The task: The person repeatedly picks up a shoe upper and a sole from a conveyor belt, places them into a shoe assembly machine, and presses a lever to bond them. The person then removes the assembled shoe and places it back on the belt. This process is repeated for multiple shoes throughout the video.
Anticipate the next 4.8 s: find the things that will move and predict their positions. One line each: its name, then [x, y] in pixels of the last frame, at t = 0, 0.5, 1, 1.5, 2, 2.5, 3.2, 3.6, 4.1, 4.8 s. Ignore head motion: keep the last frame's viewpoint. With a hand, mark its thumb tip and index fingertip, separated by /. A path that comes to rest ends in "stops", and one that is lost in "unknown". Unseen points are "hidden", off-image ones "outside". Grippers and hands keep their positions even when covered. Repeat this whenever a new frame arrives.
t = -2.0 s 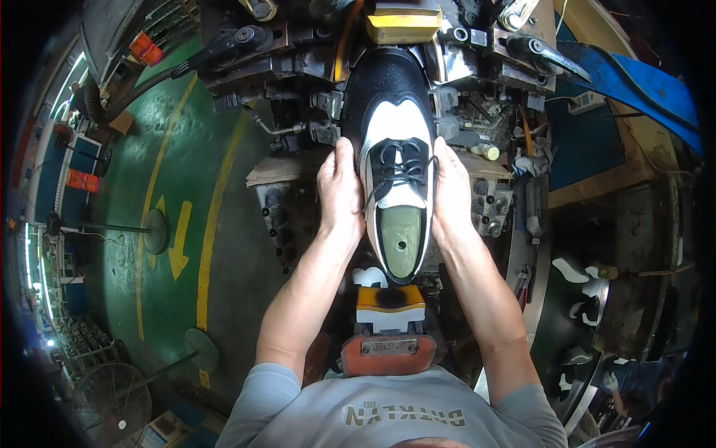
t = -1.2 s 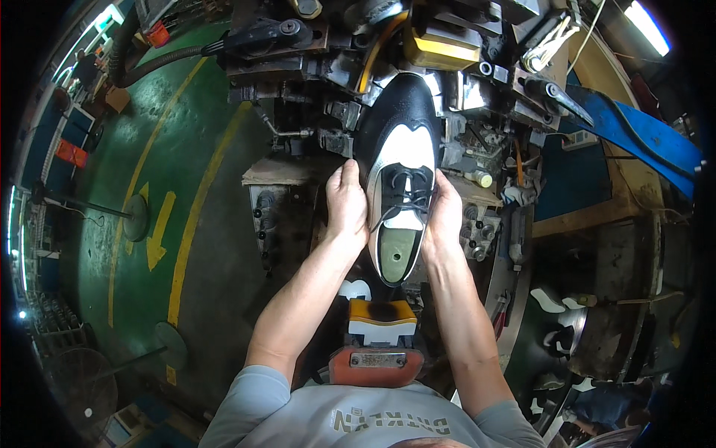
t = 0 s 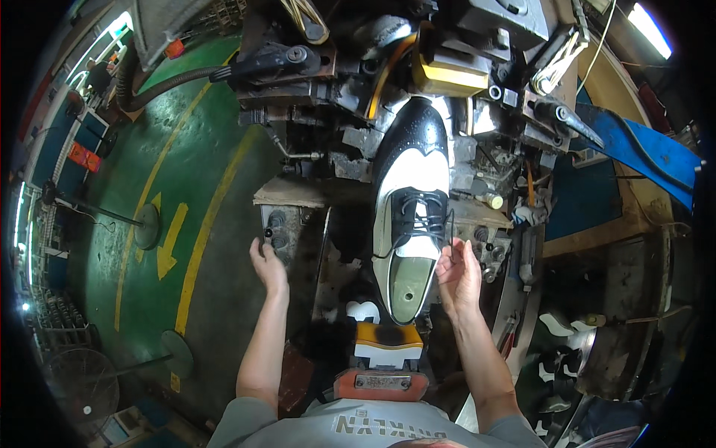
black and white wingtip shoe on a last: [361, 310] [361, 310] [361, 310] [353, 305] [258, 368] [446, 400] outside outside stops
black and white shoe upper: hidden hidden hidden hidden hidden hidden [537, 443] [537, 443] outside [519, 424]
green shoe last with white insole: hidden hidden hidden hidden hidden hidden [548, 420] [548, 420] [548, 420] [528, 420]
left hand: [267, 243]/[259, 238] [260, 270]/[246, 262] [343, 311]/[340, 299] [364, 330]/[360, 308] [253, 390]/[280, 353] [444, 437]/[460, 394] [505, 438]/[500, 436] [513, 434]/[510, 432] [523, 447]/[528, 437] [514, 436]/[514, 427]
right hand: [471, 243]/[454, 240] [468, 282]/[455, 281] [461, 311]/[450, 309] [450, 328]/[440, 326] [466, 332]/[455, 329] [476, 447]/[477, 402] outside [531, 438]/[534, 437] [530, 441]/[528, 441] [521, 418]/[512, 422]

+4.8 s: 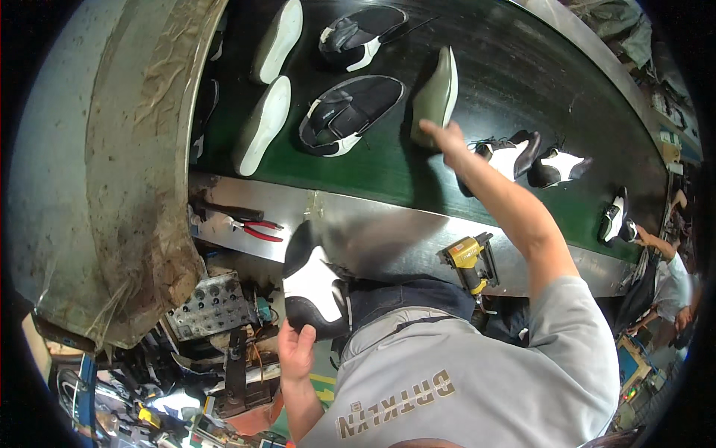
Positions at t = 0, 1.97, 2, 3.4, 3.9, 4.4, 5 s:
black and white shoe upper: [313, 286] [370, 268] [367, 277] [182, 407] [169, 397] stops
green shoe last with white insole: [435, 97] [372, 325] [372, 334] [204, 424] [187, 411] stops
left hand: [311, 326]/[308, 306] [331, 300]/[348, 287] [330, 302]/[347, 290] [186, 412]/[181, 401] [175, 401]/[172, 392] [175, 398]/[172, 390] [178, 393]/[174, 387]
right hand: [423, 119]/[439, 120] [384, 186]/[375, 184] [374, 193]/[366, 191] [163, 383]/[171, 387] [155, 375]/[159, 378] [156, 372]/[161, 376] [159, 369]/[163, 373]

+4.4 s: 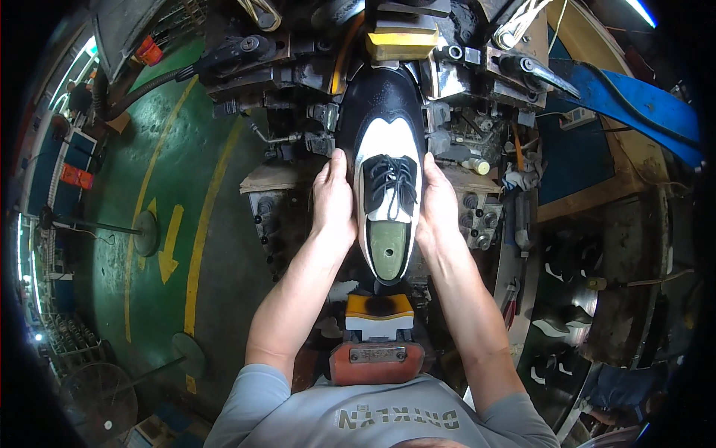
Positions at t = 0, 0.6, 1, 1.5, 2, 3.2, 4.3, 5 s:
black and white wingtip shoe on a last: [341, 293] [341, 293] [341, 293] [341, 293] [341, 293] hidden [420, 366] [516, 432]
left hand: [335, 151]/[358, 153] [337, 158]/[359, 157] [342, 177]/[381, 185] [311, 198]/[324, 191] [271, 259]/[259, 252] [343, 303]/[340, 287] [405, 364]/[401, 342] [509, 412]/[511, 401]
right hand: [427, 155]/[409, 153] [424, 161]/[410, 160] [424, 149]/[393, 149] [429, 167]/[400, 164] [462, 227]/[448, 225] outside [470, 394]/[470, 387] [519, 432]/[515, 432]

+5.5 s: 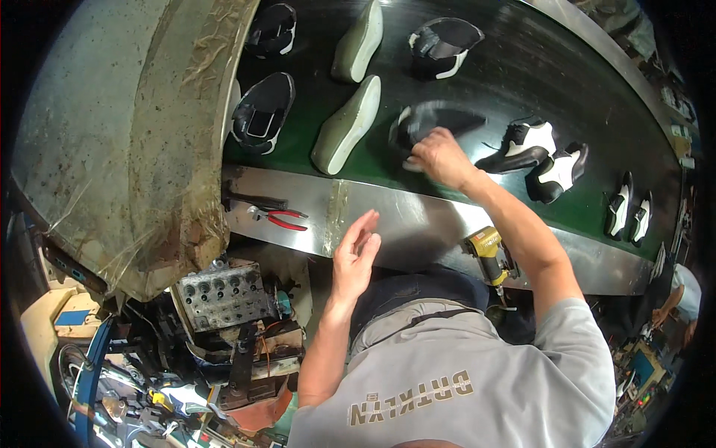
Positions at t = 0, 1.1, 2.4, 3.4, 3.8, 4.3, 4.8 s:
black and white shoe upper: [434, 129] [370, 227] [378, 236] [245, 382] [215, 397] [187, 382] [186, 379]
green shoe last with white insole: [347, 124] [423, 148] [366, 294] [267, 429] [236, 434] [202, 409] [199, 405]
left hand: [380, 237]/[372, 212] [307, 269]/[320, 268] [330, 282]/[340, 273] [236, 390]/[249, 387] [213, 412]/[211, 399] [190, 396]/[187, 388] [187, 393]/[186, 384]
right hand: [414, 166]/[422, 161] [425, 133]/[426, 116] [405, 159]/[396, 157] [175, 350]/[190, 353] [179, 377]/[189, 384] [170, 372]/[174, 375] [170, 365]/[173, 368]

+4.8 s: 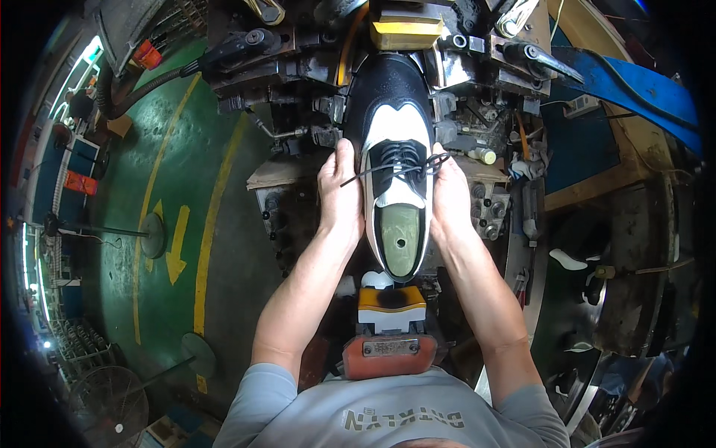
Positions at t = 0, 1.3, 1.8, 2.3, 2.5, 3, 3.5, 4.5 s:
black and white shoe upper: [376, 280] [376, 280] [376, 280] [376, 280] [376, 280] [376, 280] [377, 246] [361, 372]
black and white shoe upper: [393, 162] [392, 160] [392, 159] [389, 179] stops
left hand: [340, 139]/[366, 146] [349, 187]/[378, 188] [340, 196]/[356, 187] [265, 243]/[251, 231] [259, 247]/[246, 236] [333, 228]/[335, 215] [399, 310]/[397, 292] [379, 406]/[417, 357]
right hand: [439, 145]/[423, 144] [432, 148]/[400, 150] [437, 157]/[412, 155] [470, 223]/[457, 220] [471, 227]/[458, 225] [450, 219]/[430, 215] [467, 265]/[454, 264] [490, 380]/[486, 340]

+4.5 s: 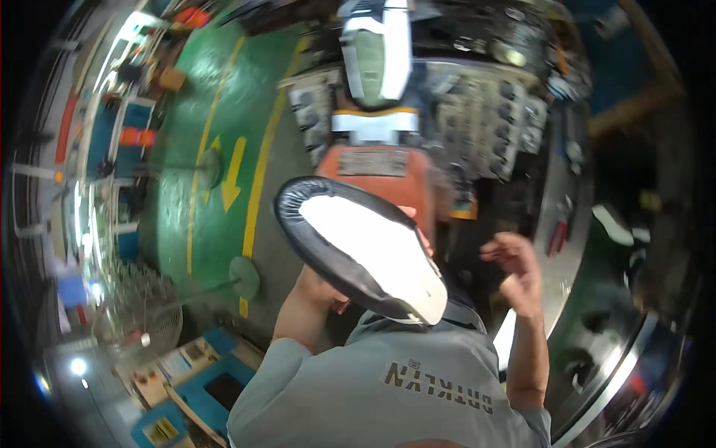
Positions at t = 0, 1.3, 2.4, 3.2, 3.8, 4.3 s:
black and white shoe upper: [360, 249] [539, 397] stops
black and white shoe upper: hidden [587, 389] [568, 315] [535, 336] [524, 326] [527, 323]
green shoe last with white insole: hidden [608, 346] [594, 341] [580, 383] [563, 362] [554, 367]
left hand: [343, 246]/[407, 211] [561, 349]/[562, 343] [568, 333]/[567, 318] [555, 318]/[552, 327] [549, 315]/[552, 318] [543, 322]/[541, 326]
right hand: [503, 281]/[503, 231] [576, 375]/[580, 381] [582, 334]/[574, 339] [580, 375]/[581, 369] [582, 384]/[581, 366] [586, 362]/[586, 353]

